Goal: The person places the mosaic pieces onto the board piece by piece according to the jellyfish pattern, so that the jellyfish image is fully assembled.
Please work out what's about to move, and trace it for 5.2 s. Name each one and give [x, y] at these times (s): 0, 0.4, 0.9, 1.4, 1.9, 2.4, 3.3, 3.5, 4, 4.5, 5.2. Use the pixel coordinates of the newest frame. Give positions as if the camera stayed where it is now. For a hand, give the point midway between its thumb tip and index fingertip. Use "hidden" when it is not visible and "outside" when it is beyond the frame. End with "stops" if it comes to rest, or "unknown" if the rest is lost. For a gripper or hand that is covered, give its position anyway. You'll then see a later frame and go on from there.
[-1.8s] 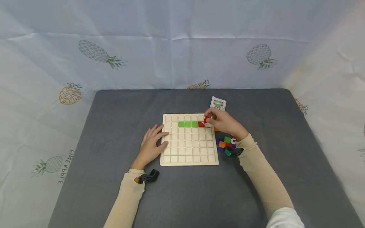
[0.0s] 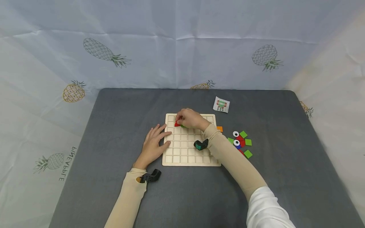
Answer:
right hand: [176, 123] [177, 124] [177, 124] [178, 122] [191, 114] [212, 116] [233, 126] [235, 127] [226, 128] [222, 129] [223, 125]

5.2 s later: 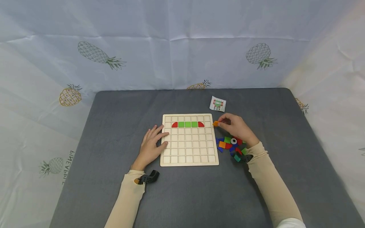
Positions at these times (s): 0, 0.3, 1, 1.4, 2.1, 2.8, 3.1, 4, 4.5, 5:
orange square tile: [216, 124] [211, 124] [202, 129] stops
right hand: [219, 124] [214, 123] [205, 128] [203, 130] [204, 129] [221, 127] [227, 125] [233, 132] [231, 135] [232, 135]

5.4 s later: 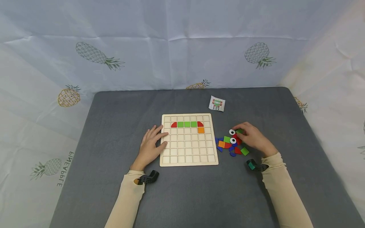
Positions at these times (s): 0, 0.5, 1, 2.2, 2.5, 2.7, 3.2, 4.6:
red quarter-circle tile: [235, 136] [235, 135] [234, 133] [205, 130] [202, 134] [201, 137] stops
right hand: [237, 133] [237, 136] [236, 134] [208, 130] [204, 134] stops

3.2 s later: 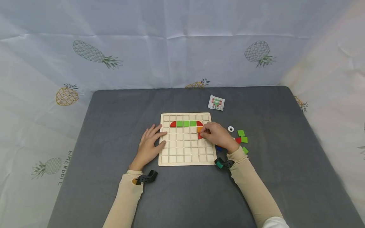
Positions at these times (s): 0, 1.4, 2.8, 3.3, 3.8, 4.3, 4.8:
round white eye tile: [231, 129] [231, 129] [230, 129] [229, 127] [224, 126] [217, 125] [207, 123]
right hand: [200, 136] [201, 133] [230, 128] [228, 128] [223, 126] [217, 125] [208, 122]

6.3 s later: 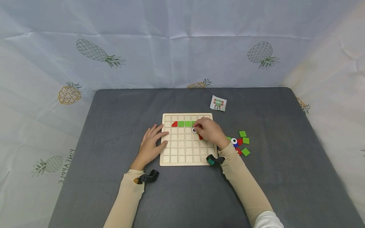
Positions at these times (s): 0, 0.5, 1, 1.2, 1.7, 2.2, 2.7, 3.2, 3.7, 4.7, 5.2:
round white eye tile: [234, 141] [234, 141] [234, 141] [234, 141] [234, 141] [234, 141] [234, 141] [235, 141] [230, 134] [200, 122] [184, 122]
right hand: [194, 129] [193, 129] [191, 126] [194, 124] [213, 124] [228, 133] [233, 141] [234, 141] [231, 133] [199, 120] [183, 122]

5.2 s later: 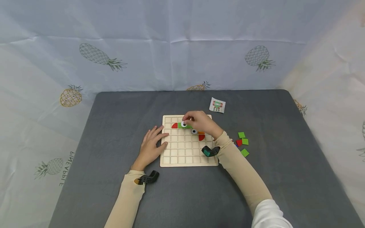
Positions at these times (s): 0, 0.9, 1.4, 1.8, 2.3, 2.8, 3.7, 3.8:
round white eye tile: [184, 124] [181, 131] stops
right hand: [183, 123] [179, 130] [179, 132] [182, 130] [179, 133] [181, 131] [200, 126] [203, 127]

